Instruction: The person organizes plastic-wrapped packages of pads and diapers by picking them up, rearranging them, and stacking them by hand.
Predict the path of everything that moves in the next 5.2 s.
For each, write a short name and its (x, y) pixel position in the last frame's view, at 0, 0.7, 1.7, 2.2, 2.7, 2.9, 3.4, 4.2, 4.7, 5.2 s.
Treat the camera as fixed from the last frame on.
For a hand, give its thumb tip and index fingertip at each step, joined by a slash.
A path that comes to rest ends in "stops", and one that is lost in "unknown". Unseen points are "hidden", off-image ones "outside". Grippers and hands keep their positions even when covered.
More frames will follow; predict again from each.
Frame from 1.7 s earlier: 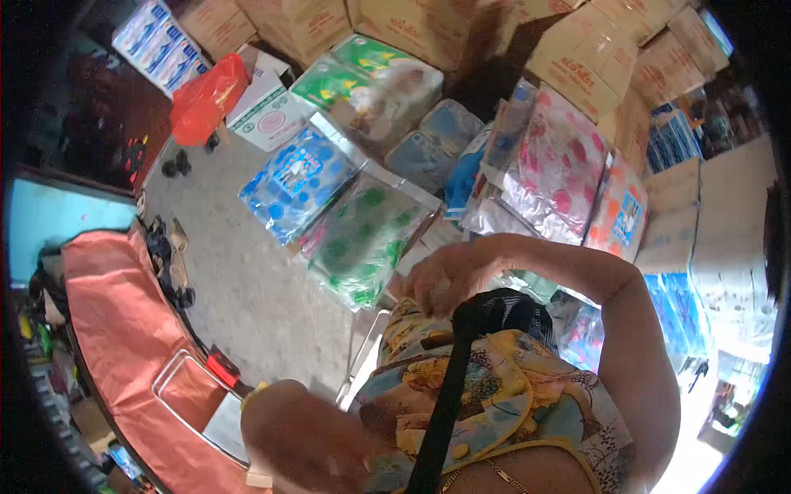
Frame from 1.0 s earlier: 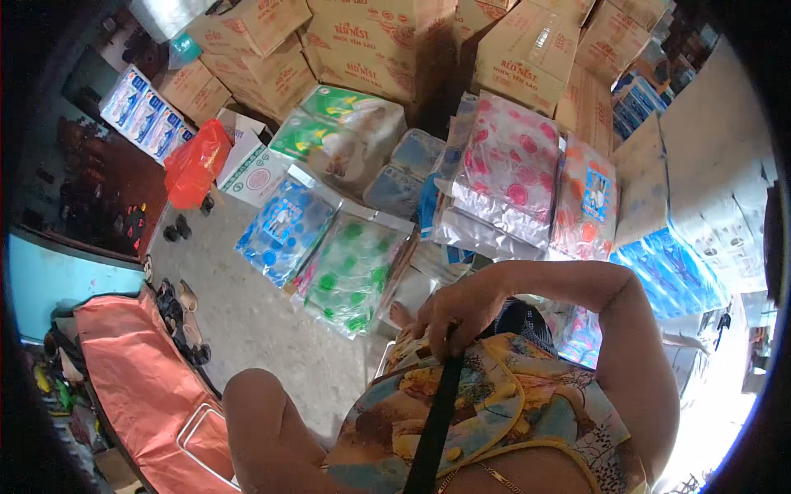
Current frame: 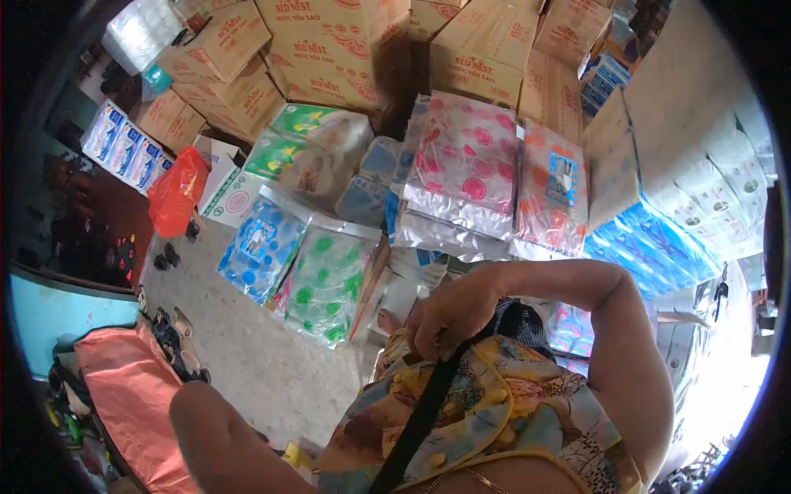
orange-dotted plastic packs with blue label: (551, 189) (551, 189) (551, 189) (551, 189) (551, 189) (551, 189) (551, 189) (551, 189) (554, 189) (566, 152)
left hand: outside outside outside outside (532, 462)/(541, 456) (532, 450)/(548, 444) (539, 435)/(565, 421) (535, 198)/(532, 195) (534, 191)/(526, 188) (522, 179)/(524, 181)
right hand: (447, 360)/(441, 352) (479, 354)/(474, 352) (548, 340)/(541, 339) (571, 356)/(565, 352) (572, 390)/(567, 383) (567, 397)/(563, 390) (564, 299)/(560, 291) (571, 229)/(584, 225) (590, 221)/(584, 224) (602, 199)/(601, 195)

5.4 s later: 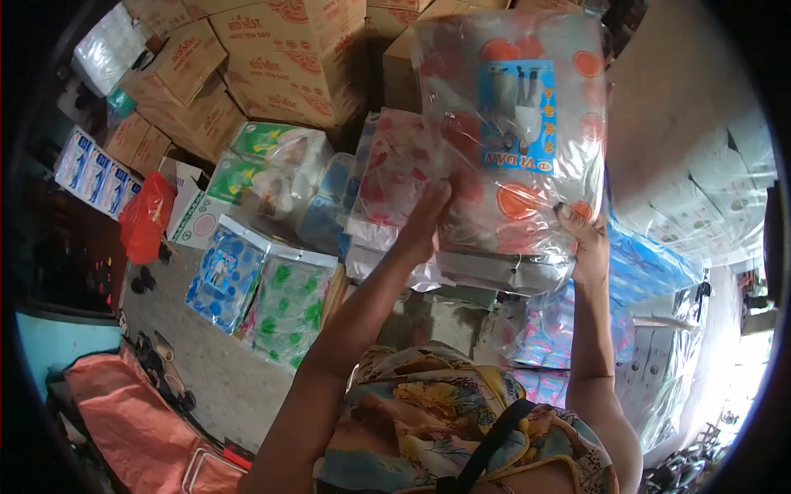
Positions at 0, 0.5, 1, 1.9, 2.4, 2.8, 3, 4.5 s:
orange-dotted plastic packs with blue label: (514, 148) (453, 203) (454, 215) (287, 294) (294, 304) (293, 305) (297, 305) (290, 310)
left hand: (438, 184)/(453, 180) (401, 211)/(400, 208) (413, 269)/(411, 265) (244, 349)/(240, 341) (252, 347)/(252, 344) (236, 371)/(252, 371) (235, 363)/(251, 347) (273, 270)/(271, 262)
right hand: (563, 214)/(563, 210) (492, 239)/(486, 253) (485, 218)/(480, 219) (303, 316)/(303, 314) (311, 315)/(321, 316) (291, 261)/(304, 242) (293, 259)/(306, 242) (322, 263)/(312, 222)

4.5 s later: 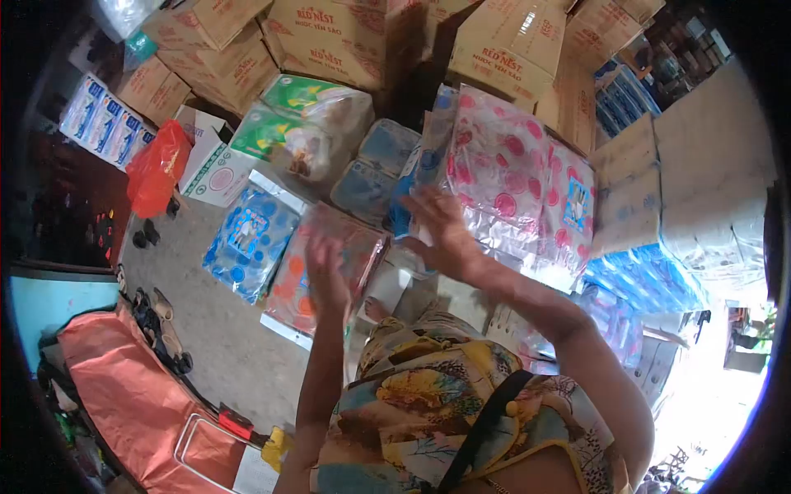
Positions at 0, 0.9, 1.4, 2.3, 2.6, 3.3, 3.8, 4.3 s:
large pink-dotted plastic packs: (497, 163) (496, 158) (486, 197) (471, 214) (472, 215) (380, 212) (270, 258) (237, 241)
left hand: (334, 243)/(328, 232) (468, 241)/(455, 229) (455, 270)/(449, 256) (446, 260)/(438, 246) (437, 261)/(430, 250) (330, 293)/(329, 282) (235, 302)/(241, 291) (206, 274)/(215, 265)
right hand: (405, 243)/(405, 197) (502, 228)/(493, 218) (472, 285)/(472, 273) (521, 150)/(525, 160) (528, 155)/(526, 155) (486, 155)/(476, 146) (306, 208)/(307, 208) (266, 195)/(271, 190)

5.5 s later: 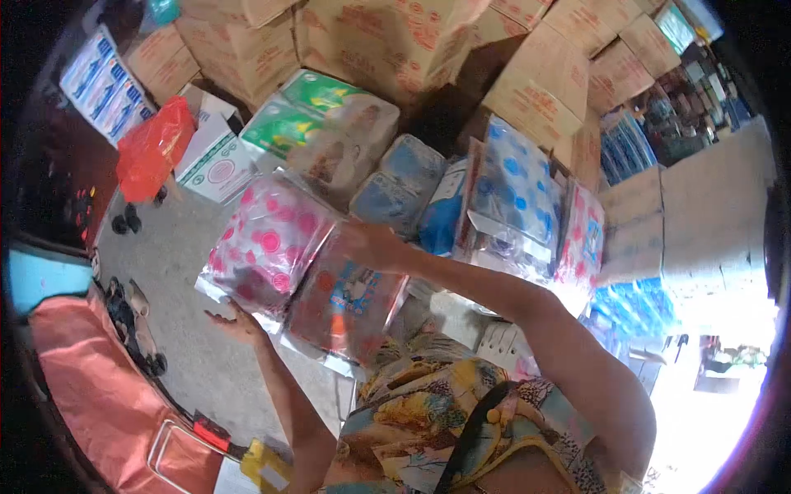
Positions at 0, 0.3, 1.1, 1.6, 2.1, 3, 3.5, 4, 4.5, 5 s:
large blue-dotted plastic packs: (512, 191) (512, 191) (512, 191) (514, 212) (526, 230) (513, 262) (484, 273) (364, 300) (337, 303) (336, 297)
left hand: (228, 297)/(205, 309) (314, 269)/(289, 260) (500, 293)/(493, 288) (502, 292)/(496, 288) (521, 299)/(514, 288) (482, 317)/(470, 309) (433, 326)/(427, 311) (317, 343)/(317, 336) (325, 339)/(286, 351) (323, 336)/(288, 336)
right hand: (346, 252)/(343, 233) (482, 240)/(484, 215) (537, 267)/(531, 258) (528, 278)/(526, 259) (547, 291)/(542, 282) (574, 249)/(580, 210) (571, 259)/(565, 233) (410, 270)/(404, 233) (370, 273)/(363, 234) (371, 271)/(371, 230)

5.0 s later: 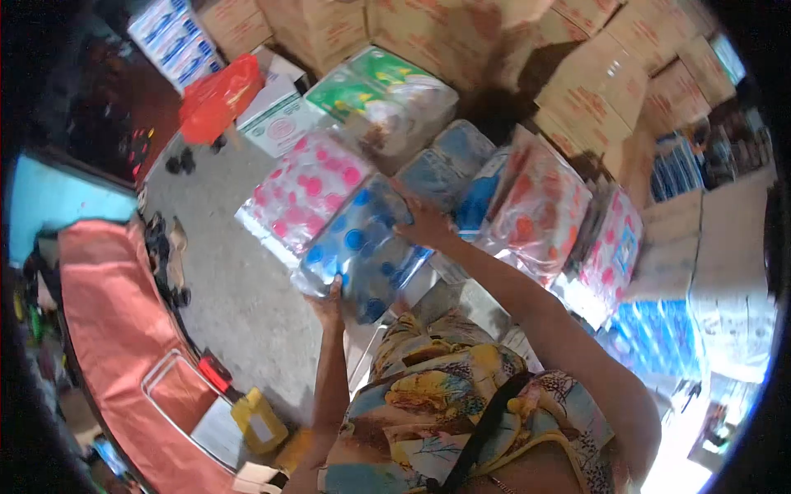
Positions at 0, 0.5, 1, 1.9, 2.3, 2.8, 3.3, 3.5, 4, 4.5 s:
pink-dotted plastic packs with blue label: (611, 251) (611, 251) (611, 251) (619, 243) (589, 255) (555, 259) (555, 259) (552, 264) (489, 235) (337, 209)
left hand: (340, 279)/(308, 274) (376, 244)/(337, 231) (522, 276)/(514, 252) (524, 285)/(521, 271) (557, 301)/(559, 277) (538, 277)/(534, 265) (542, 276)/(535, 264) (534, 277)/(526, 270) (443, 262)/(438, 250) (295, 249)/(300, 239)
right hand: (400, 228)/(408, 191) (530, 239)/(540, 215) (579, 309)/(602, 275) (607, 287)/(607, 275) (564, 278)/(564, 267) (614, 229)/(616, 225) (597, 237)/(595, 238) (598, 240)/(594, 241) (579, 230)/(574, 181) (401, 179)/(394, 168)

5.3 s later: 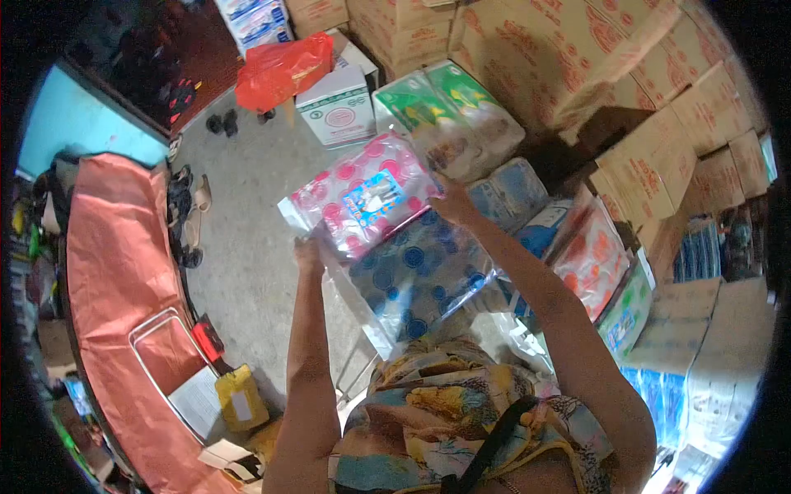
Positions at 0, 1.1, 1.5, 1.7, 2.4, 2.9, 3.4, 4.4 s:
orange-dotted plastic packs without label: (586, 262) (586, 262) (586, 262) (588, 265) (589, 268) (587, 271) (556, 300) (531, 298)
left hand: (316, 231)/(310, 225) (537, 318)/(532, 304) (526, 331)/(523, 318) (525, 335)/(521, 322) (521, 341)/(516, 330) (545, 344)/(538, 334) (538, 328)/(544, 319) (511, 326)/(508, 314)
right hand: (429, 202)/(433, 173) (579, 310)/(581, 299) (582, 312)/(584, 303) (569, 318)/(577, 304) (569, 325)/(579, 312) (573, 326)/(575, 311) (572, 324)/(577, 312) (579, 299)/(582, 298)

